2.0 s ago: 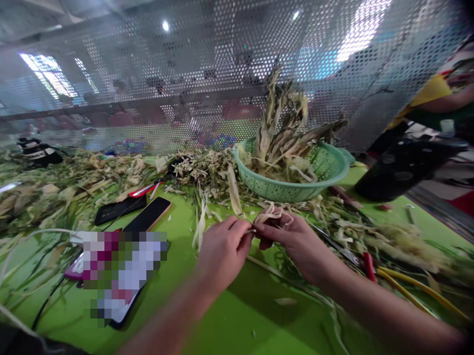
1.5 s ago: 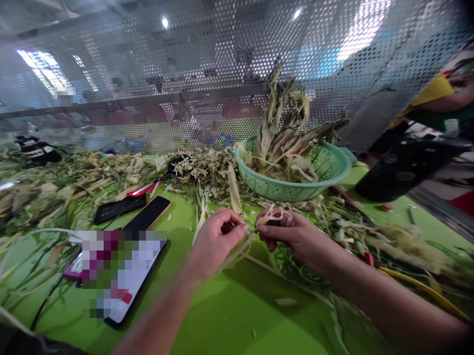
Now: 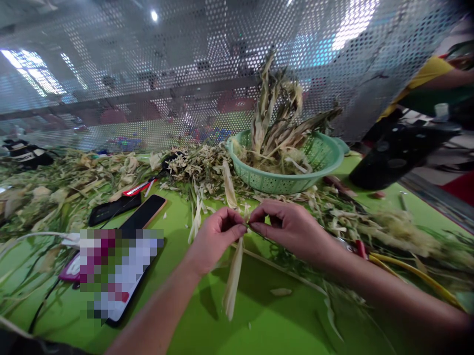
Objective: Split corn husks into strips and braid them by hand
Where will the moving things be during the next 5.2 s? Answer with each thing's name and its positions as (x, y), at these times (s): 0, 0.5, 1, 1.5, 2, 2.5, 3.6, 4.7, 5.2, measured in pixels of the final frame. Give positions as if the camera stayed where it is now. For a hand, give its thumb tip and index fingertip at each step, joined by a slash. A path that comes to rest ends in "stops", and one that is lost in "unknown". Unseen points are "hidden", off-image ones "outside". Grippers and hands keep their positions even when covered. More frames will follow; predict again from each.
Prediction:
tied bundle of corn husk strips: (238, 260) (239, 258) (240, 254) (237, 252) (239, 254) (241, 241) (239, 246) (242, 255) (240, 254)
left hand: (248, 226)/(243, 223) (246, 228)/(239, 222) (245, 229)/(243, 223) (241, 224)/(246, 222) (243, 224)/(249, 223) (237, 215)/(237, 215) (240, 217)/(237, 219) (247, 227)/(243, 222) (243, 222)/(235, 217)
right hand: (253, 223)/(250, 224) (252, 231)/(253, 236) (252, 228)/(249, 230) (251, 222)/(245, 219) (252, 227)/(247, 225) (261, 225)/(259, 225) (253, 220)/(257, 228) (249, 224)/(247, 225) (250, 225)/(236, 218)

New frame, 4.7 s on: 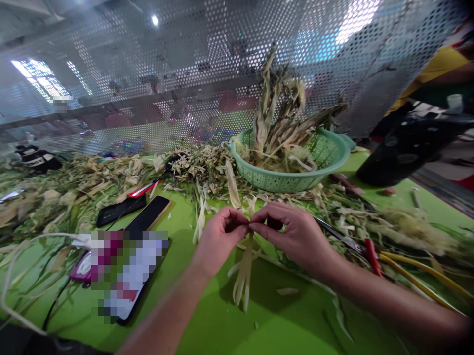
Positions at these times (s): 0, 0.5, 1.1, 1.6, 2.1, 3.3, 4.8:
tied bundle of corn husk strips: (247, 254) (245, 254) (246, 255) (247, 252) (250, 252) (242, 246) (244, 252)
left hand: (251, 227)/(247, 222) (247, 221)/(239, 216) (248, 223)/(241, 218) (249, 227)/(247, 222) (253, 225)/(242, 219) (231, 214)/(236, 208) (246, 221)/(248, 226)
right hand: (253, 223)/(252, 225) (254, 225)/(240, 217) (255, 223)/(243, 219) (258, 226)/(255, 227) (257, 226)/(257, 226) (258, 209)/(258, 211) (262, 207)/(262, 221)

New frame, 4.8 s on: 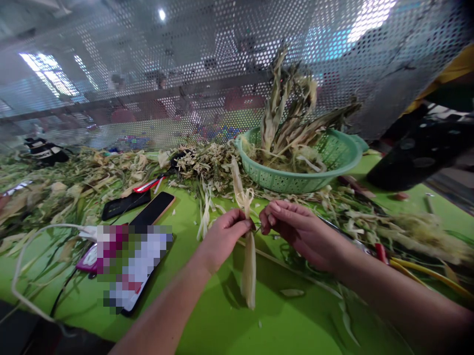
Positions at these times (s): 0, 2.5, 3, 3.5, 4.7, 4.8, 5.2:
tied bundle of corn husk strips: (250, 250) (236, 238) (237, 241) (239, 246) (237, 247) (238, 247) (236, 242)
scissors with red and yellow handles: (381, 255) hidden hidden (304, 265) (300, 259) (299, 259) (321, 252)
left hand: (253, 220)/(255, 225) (235, 208)/(246, 208) (240, 210)/(249, 211) (243, 215)/(248, 216) (240, 215)/(245, 217) (240, 214)/(246, 217) (235, 208)/(240, 211)

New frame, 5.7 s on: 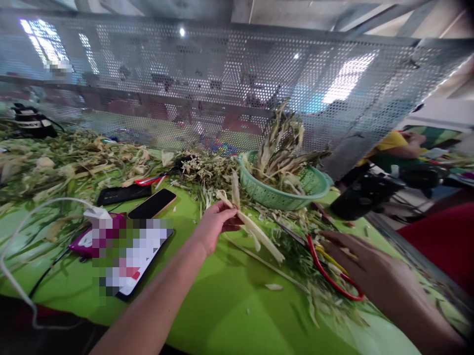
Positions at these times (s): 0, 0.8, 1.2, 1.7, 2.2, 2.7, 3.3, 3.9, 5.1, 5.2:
tied bundle of corn husk strips: (250, 226) (257, 225) (246, 239) (257, 235) (240, 236) (223, 238) (252, 250) (252, 256) (238, 257) (236, 257)
scissors with red and yellow handles: (315, 254) (330, 272) (340, 284) stops
left hand: (237, 210)/(238, 209) (249, 225)/(246, 221) (234, 244)/(239, 236) (241, 243)/(239, 250) (237, 243)/(240, 242) (225, 241)/(231, 243) (247, 257)/(251, 259) (246, 255)/(247, 249) (235, 243)/(235, 254) (232, 242)/(233, 250)
right hand: (328, 246)/(321, 235) (277, 238)/(274, 229) (261, 241)/(256, 235) (273, 245)/(267, 240) (259, 255)/(252, 249) (231, 268)/(231, 271) (264, 250)/(262, 245) (246, 264)/(248, 263) (249, 258)/(245, 253) (243, 259)/(242, 254)

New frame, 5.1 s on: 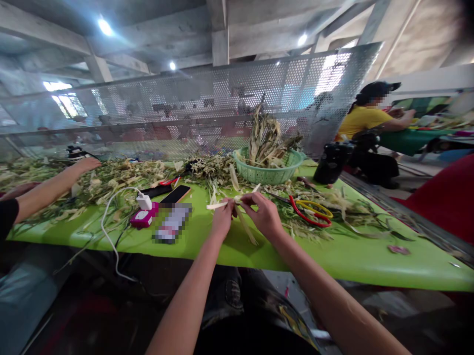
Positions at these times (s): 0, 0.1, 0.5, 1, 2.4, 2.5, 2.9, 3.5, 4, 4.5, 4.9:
tied bundle of corn husk strips: (237, 206) (236, 206) (240, 208) (244, 211) (232, 212) (231, 214) (229, 207) (238, 205) (242, 207) (237, 197) (241, 197)
left hand: (234, 198)/(236, 208) (231, 197)/(234, 205) (239, 201)/(242, 208) (251, 213)/(253, 219) (238, 204)/(236, 211) (234, 203)/(233, 210) (229, 198)/(230, 206) (236, 199)/(233, 206) (235, 202)/(238, 203) (239, 202)/(239, 194) (232, 200)/(234, 197)
right hand: (243, 203)/(240, 202) (240, 205)/(239, 203) (245, 199)/(241, 197) (244, 203)/(245, 203) (238, 210)/(231, 205) (236, 216)/(226, 211) (237, 213)/(233, 211) (243, 202)/(244, 203) (256, 194)/(258, 190) (239, 204)/(237, 199) (245, 199)/(247, 204)

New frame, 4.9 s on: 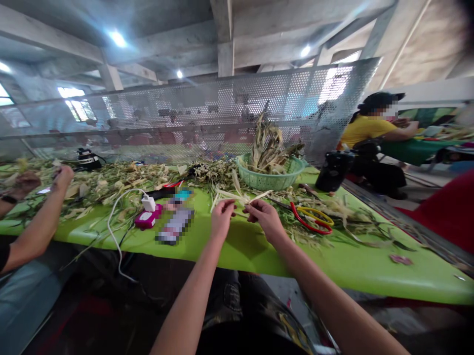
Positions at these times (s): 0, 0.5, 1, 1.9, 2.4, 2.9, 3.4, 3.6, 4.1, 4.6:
tied bundle of corn husk strips: (242, 202) (242, 204) (246, 207) (249, 207) (243, 207) (246, 211) (244, 212) (243, 212) (240, 212) (238, 213)
left hand: (234, 204)/(235, 201) (237, 207)/(241, 202) (242, 211)/(244, 211) unknown

